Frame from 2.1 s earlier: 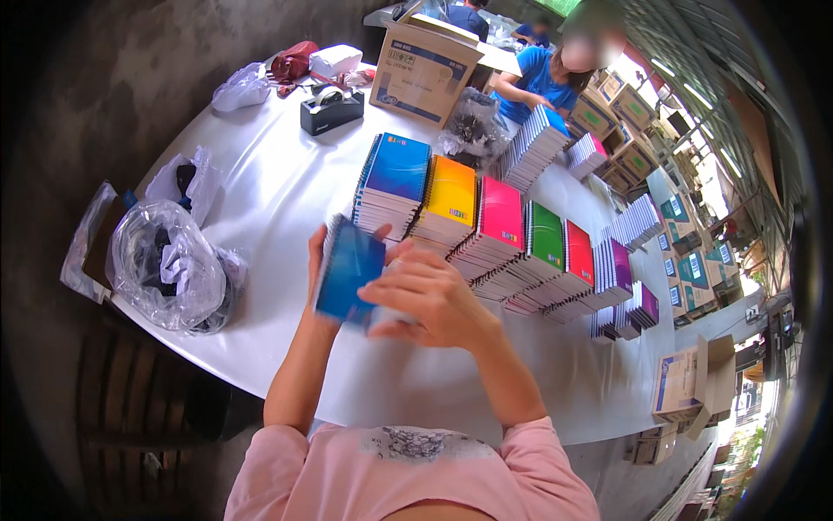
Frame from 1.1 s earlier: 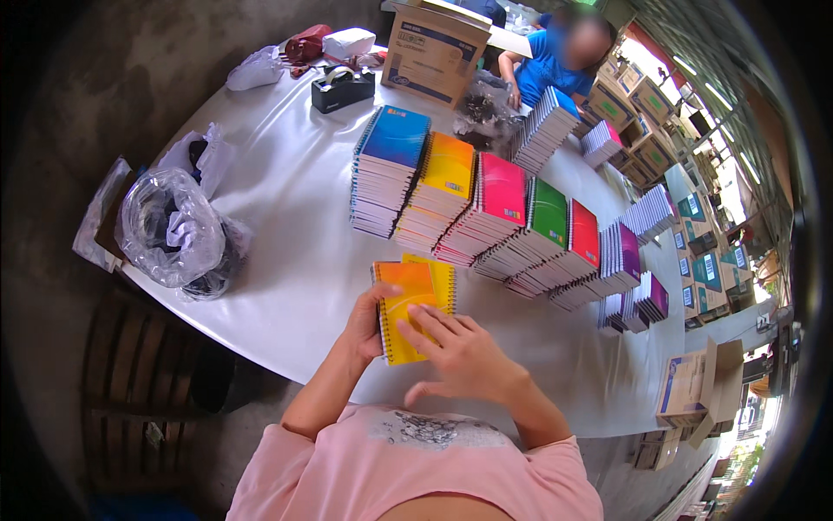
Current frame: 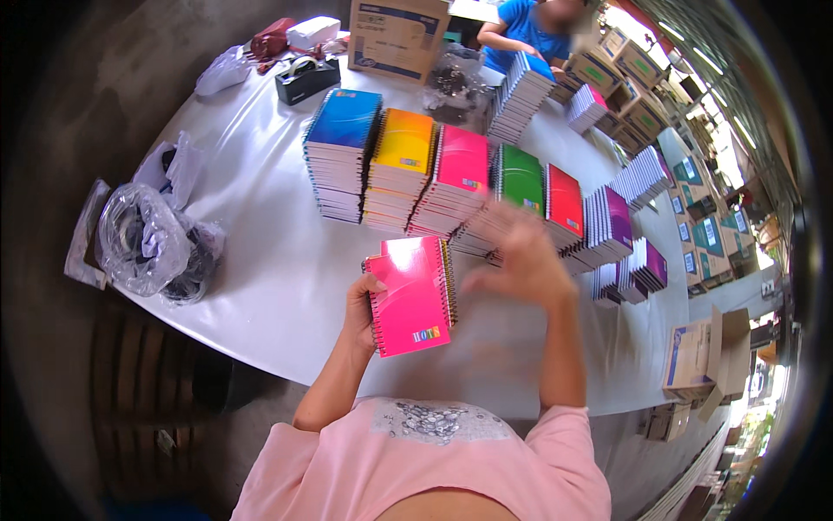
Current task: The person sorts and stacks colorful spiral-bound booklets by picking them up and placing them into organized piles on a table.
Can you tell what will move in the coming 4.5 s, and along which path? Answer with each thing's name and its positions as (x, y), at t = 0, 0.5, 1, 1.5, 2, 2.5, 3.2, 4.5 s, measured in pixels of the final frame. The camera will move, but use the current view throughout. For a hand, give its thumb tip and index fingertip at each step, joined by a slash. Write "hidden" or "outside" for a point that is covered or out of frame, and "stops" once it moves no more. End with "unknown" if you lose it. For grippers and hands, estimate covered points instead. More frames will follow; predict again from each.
stack of colorful spiral notebooks: (411, 294) (436, 302) (453, 309) (460, 304) (486, 311) (493, 312) (489, 351) (496, 338)
left hand: (384, 282)/(408, 259) (406, 286)/(431, 262) (418, 284)/(448, 264) (425, 288)/(447, 265) (433, 284)/(467, 269) (440, 284)/(472, 273) (436, 317)/(466, 312) (494, 366)/(481, 306)
right hand: (477, 286)/(475, 220) (530, 209)/(530, 179) (468, 352)/(461, 303) (571, 233)/(569, 198) (499, 333)/(509, 289) (607, 255)/(628, 221) (538, 318)/(538, 285) (476, 365)/(493, 324)

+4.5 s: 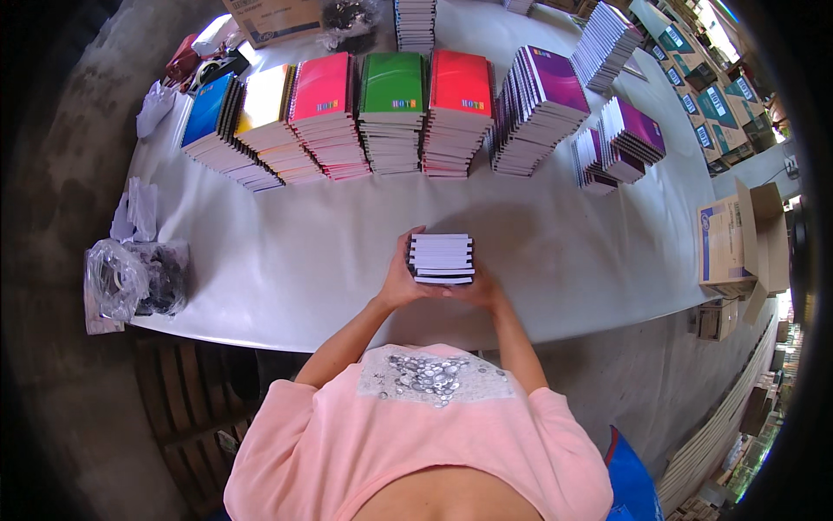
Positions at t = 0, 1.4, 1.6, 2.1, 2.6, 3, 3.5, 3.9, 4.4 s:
stack of colorful spiral notebooks: (440, 258) (615, 215) (663, 165) (653, 112) (648, 117) stops
stack of colorful spiral notebooks: hidden hidden hidden hidden hidden hidden hidden (199, 117) (222, 326)
left hand: (446, 290)/(420, 225) (600, 244)/(580, 190) (652, 188)/(624, 153) (660, 114)/(636, 120) (659, 141)/(625, 116) (492, 277)/(489, 253) (351, 289)/(353, 263) (232, 265)/(257, 250) (187, 307)/(228, 263)
right hand: (440, 291)/(451, 241) (604, 246)/(620, 208) (661, 192)/(663, 163) (667, 120)/(660, 111) (659, 120)/(654, 119) (679, 114)/(688, 111) (268, 119)/(248, 82) (211, 145)/(199, 133) (235, 189)/(210, 163)

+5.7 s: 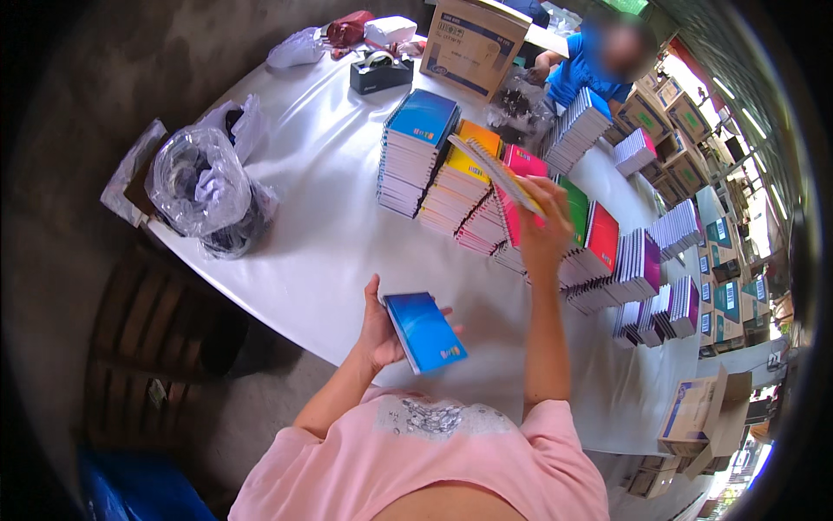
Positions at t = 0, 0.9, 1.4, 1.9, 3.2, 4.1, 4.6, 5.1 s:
stack of colorful spiral notebooks: (424, 332) (366, 328) (377, 312) (383, 303) (418, 300) (417, 294) (447, 314) (476, 316)
green spiral notebook: hidden (440, 312) (468, 312) hidden hidden hidden hidden hidden
pink spiral notebook: hidden (524, 177) (524, 177) (624, 137) (585, 130) (549, 166) (436, 317) (460, 318)
left hand: (370, 276)/(438, 295) (339, 336)/(363, 310) (359, 314)/(374, 297) (368, 307)/(381, 282) (393, 297)/(413, 277) (396, 288)/(416, 274) (429, 310)/(453, 303) (460, 314)/(475, 305)
right hand: (520, 198)/(525, 180) (429, 330)/(455, 286) (483, 310)/(486, 292) (620, 171)/(620, 168) (601, 149)/(603, 132) (545, 193)/(549, 163) (489, 353)/(483, 291) (561, 236)/(562, 206)

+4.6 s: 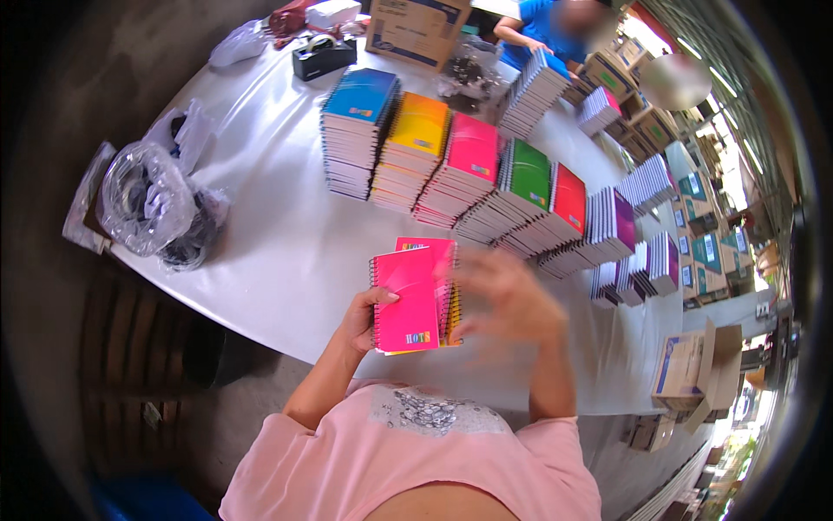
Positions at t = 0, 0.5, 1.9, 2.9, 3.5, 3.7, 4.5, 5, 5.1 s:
stack of colorful spiral notebooks: (413, 297) (440, 296) (462, 304) (457, 306) (473, 307) (479, 316) (513, 326) (499, 325) (501, 330)
pink spiral notebook: (405, 300) (429, 298) hidden hidden hidden hidden hidden hidden hidden
purple spiral notebook: hidden (628, 224) (628, 224) (628, 224) (581, 282) (495, 321) hidden hidden hidden
left hand: (393, 296)/(418, 285) (426, 296)/(441, 284) (440, 302)/(467, 290) (436, 299)/(459, 284) (456, 302)/(474, 291) (465, 314)/(482, 300) (516, 355)/(514, 294) (494, 352)/(502, 309) (500, 354)/(503, 309)
right hand: (459, 335)/(445, 271) (527, 203)/(526, 172) (556, 231)/(579, 187) (536, 307)/(559, 244) (560, 319)/(569, 303) (489, 365)/(509, 322) (505, 352)/(540, 311) (495, 349)/(514, 324) (497, 348)/(519, 326)

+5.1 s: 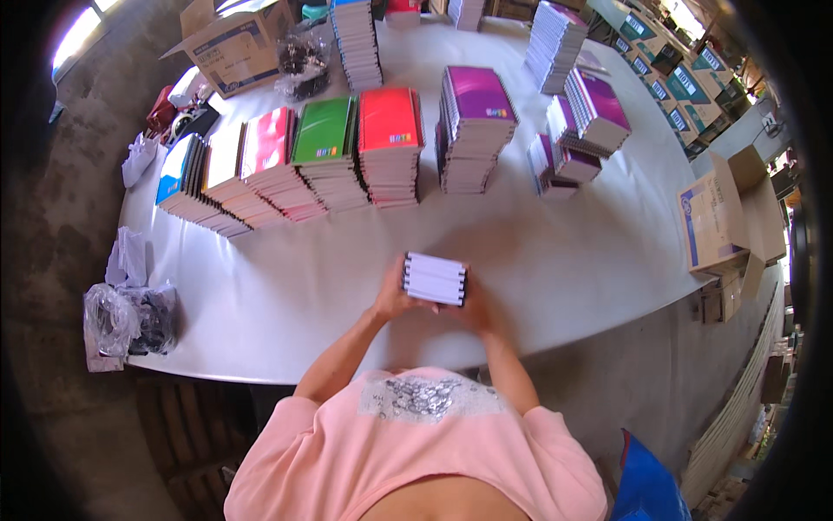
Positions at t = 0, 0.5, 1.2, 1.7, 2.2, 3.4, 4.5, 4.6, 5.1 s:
stack of colorful spiral notebooks: (435, 280) (525, 230) (617, 76) (610, 95) (600, 86) stops
stack of colorful spiral notebooks: hidden hidden hidden hidden (143, 193) (151, 280) (155, 279) (150, 278) (145, 280)
blue spiral notebook: hidden hidden hidden hidden hidden (156, 186) (140, 257) (154, 276) (120, 165)
left hand: (436, 309)/(418, 259) (499, 274)/(486, 213) (611, 48)/(594, 63) (607, 64)/(589, 81) (362, 118)/(411, 109) (155, 278)/(183, 244) (151, 275)/(179, 247) (162, 270)/(191, 242) (140, 276)/(169, 245)
right hand: (435, 302)/(446, 268) (505, 264)/(528, 227) (655, 86)/(643, 93) (641, 97)/(624, 107) (651, 81)/(658, 64) (185, 310)/(170, 285) (180, 282)/(163, 274) (192, 308)/(176, 301) (154, 178)/(137, 175)

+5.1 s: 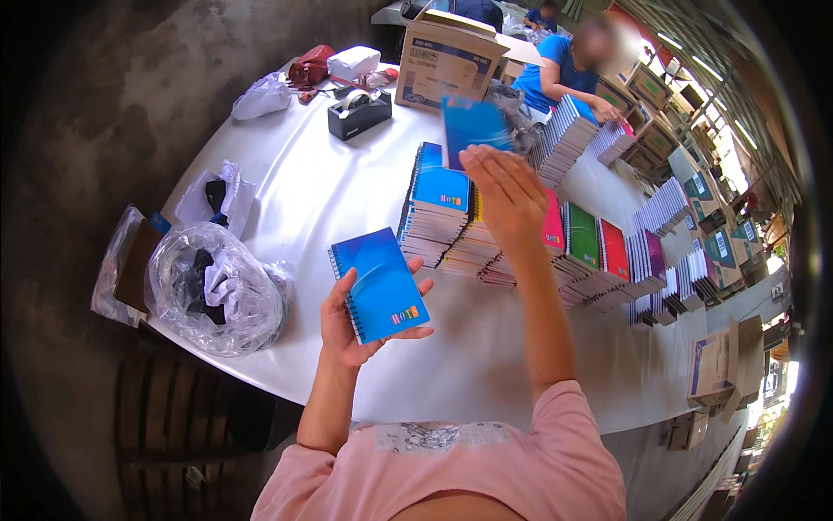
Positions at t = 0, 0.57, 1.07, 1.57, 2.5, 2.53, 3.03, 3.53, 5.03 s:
stack of colorful spiral notebooks: (379, 285) (380, 293) (404, 304) (454, 311) (484, 322) (485, 322) (501, 320) (508, 326) (551, 348)
blue spiral notebook: (475, 133) (381, 292) (406, 304) (455, 312) hidden hidden hidden hidden hidden
yellow spiral notebook: (490, 194) (490, 194) (488, 191) (494, 298) (483, 326) (483, 325) hidden hidden hidden
left hand: (346, 269)/(398, 251) (373, 319)/(400, 270) (399, 309)/(425, 282) (409, 300)/(460, 281) (461, 325)/(477, 295) (462, 324)/(478, 294) (461, 315)/(486, 293) (470, 324)/(490, 297) (521, 334)/(542, 308)
right hand: (475, 179)/(464, 157) (454, 261)/(456, 218) (495, 217)/(490, 190) (519, 317)/(515, 292) (534, 242)/(530, 214) (536, 240)/(531, 213) (505, 370)/(501, 327) (570, 261)/(573, 232) (636, 283)/(644, 248)

